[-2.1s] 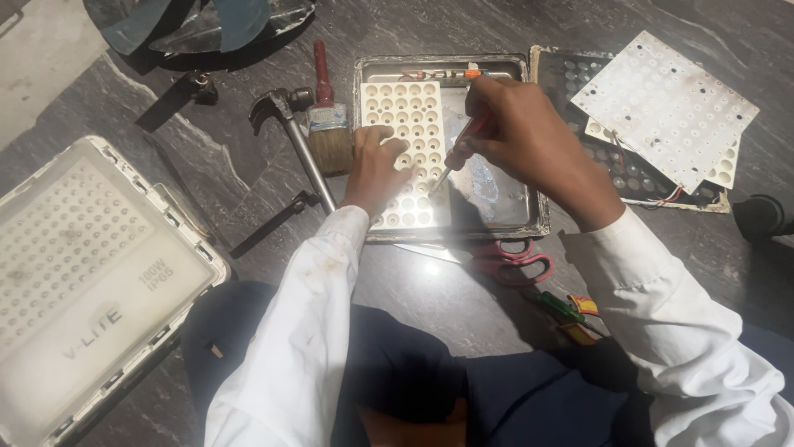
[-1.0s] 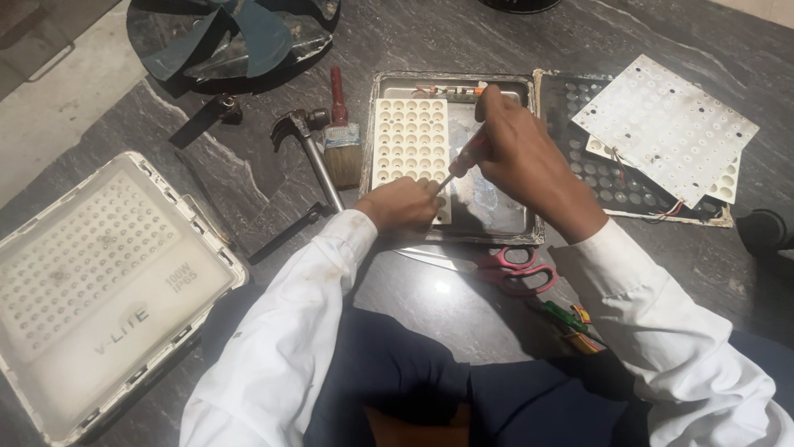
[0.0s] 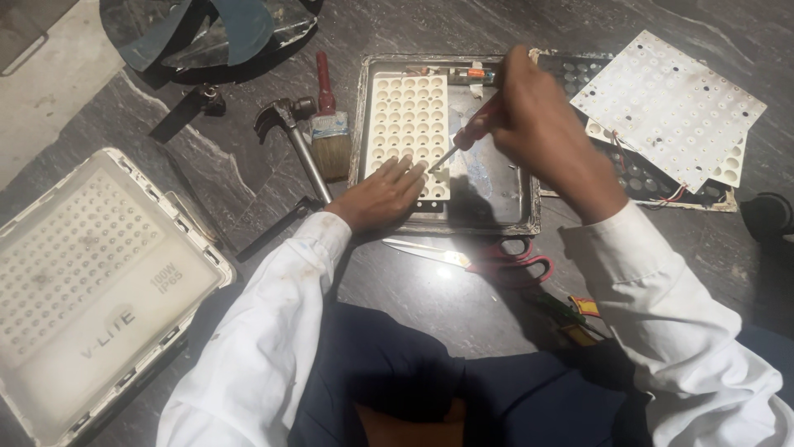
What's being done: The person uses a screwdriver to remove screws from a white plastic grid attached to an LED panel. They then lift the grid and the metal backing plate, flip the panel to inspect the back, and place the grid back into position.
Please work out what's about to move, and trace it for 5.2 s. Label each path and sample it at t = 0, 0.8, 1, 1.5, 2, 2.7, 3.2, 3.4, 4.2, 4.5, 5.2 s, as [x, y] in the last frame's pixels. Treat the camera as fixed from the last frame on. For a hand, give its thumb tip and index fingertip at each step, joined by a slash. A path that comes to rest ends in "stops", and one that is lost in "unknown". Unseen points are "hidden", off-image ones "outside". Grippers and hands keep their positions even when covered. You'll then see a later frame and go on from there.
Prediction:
red-handled screwdriver: [471, 133] [479, 105] [474, 117] [453, 143] [454, 141] [465, 145] [468, 145] [468, 144] [480, 139] [482, 138] [477, 143]
white plastic LED grid panel: [408, 138] [402, 124] [408, 135] [408, 151] [406, 147] [416, 152] stops
left hand: [407, 197]/[421, 174] [401, 171]/[412, 153] [414, 181]/[425, 164] [408, 217]/[420, 191] [406, 198]/[399, 164] [418, 211]/[405, 177] [421, 207]/[410, 167] [420, 207]/[408, 175] [414, 188]/[409, 160] [415, 180]/[409, 153] [425, 206]/[407, 156]
right hand: [495, 115]/[510, 82] [496, 85]/[532, 42] [485, 95]/[513, 62] [477, 136]/[474, 100] [466, 130]/[472, 98] [477, 131]/[488, 101] [478, 128]/[494, 100] [479, 129]/[495, 99] [491, 115]/[513, 90] [496, 113]/[520, 90] [491, 116]/[512, 93]

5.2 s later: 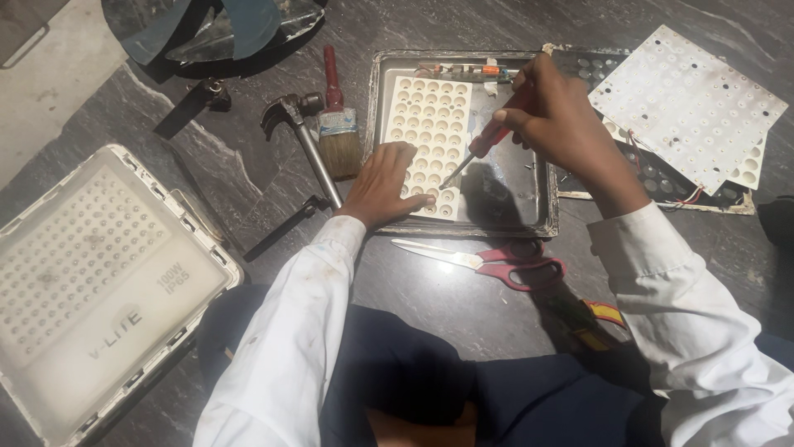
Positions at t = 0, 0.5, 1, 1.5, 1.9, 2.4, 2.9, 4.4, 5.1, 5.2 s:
red-handled screwdriver: [486, 140] [472, 148] [472, 147] [465, 143] [468, 143] [460, 142] [460, 144] [472, 133] [467, 135] [465, 133]
left hand: [431, 203]/[413, 152] [433, 212]/[412, 152] [430, 209]/[413, 155] [424, 205]/[416, 144] [423, 210]/[414, 150] [425, 212]/[413, 152] [434, 209]/[421, 151] [458, 191]/[450, 158] [434, 193]/[452, 163] [444, 186]/[451, 160]
right hand: [501, 113]/[523, 89] [472, 130]/[492, 119] [470, 144]/[480, 115] [461, 125]/[484, 104] [471, 126]/[493, 107] [455, 117]/[480, 101] [458, 138]/[472, 111] [474, 132]/[474, 86] [463, 122]/[477, 97] [460, 136]/[464, 99]

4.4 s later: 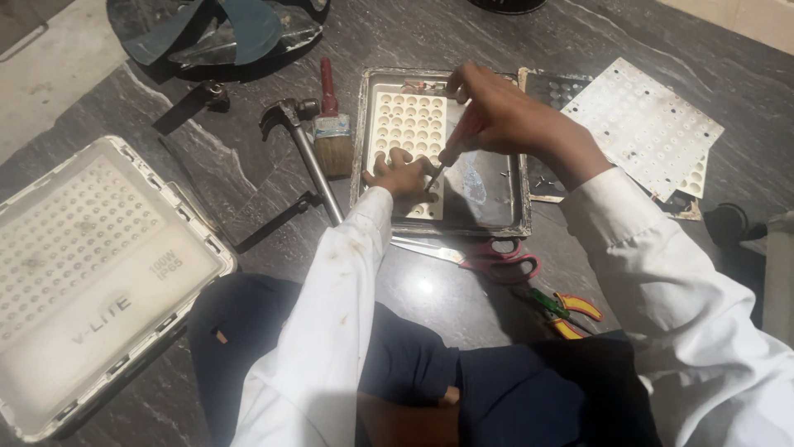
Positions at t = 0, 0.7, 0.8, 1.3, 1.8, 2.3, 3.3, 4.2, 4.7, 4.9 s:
left hand: [441, 203]/[434, 172] [417, 204]/[435, 176] [428, 198]/[434, 174] [423, 194]/[430, 177] [396, 162]/[398, 131] [397, 164]/[384, 146] [395, 169]/[366, 143] [395, 165]/[367, 133] [395, 164]/[361, 130] [392, 168]/[367, 141]
right hand: [458, 144]/[458, 102] [447, 135]/[460, 113] [444, 148]/[448, 114] [449, 144]/[447, 109] [454, 134]/[467, 123] [476, 135]/[489, 124] [459, 133]/[455, 118] [444, 149]/[439, 111] [452, 131]/[461, 119] [447, 142]/[463, 117]

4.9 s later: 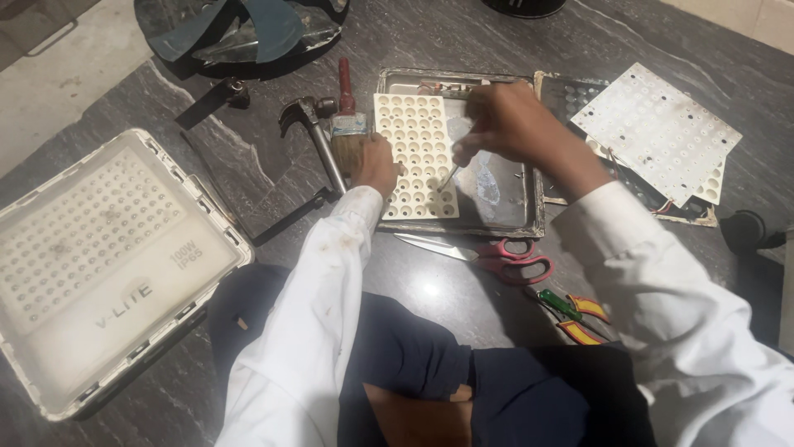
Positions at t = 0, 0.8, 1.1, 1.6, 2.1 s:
red-handled screwdriver: [468, 149] [448, 152] [453, 154] [467, 152] [456, 153]
left hand: [404, 168]/[380, 141] [401, 165]/[389, 152] [397, 169]/[400, 162] [436, 207]/[422, 177] [433, 193]/[444, 170]
right hand: [460, 143]/[476, 118] [442, 157]/[450, 124] [442, 135]/[462, 119] [458, 154]/[475, 127] [456, 136]/[463, 123]

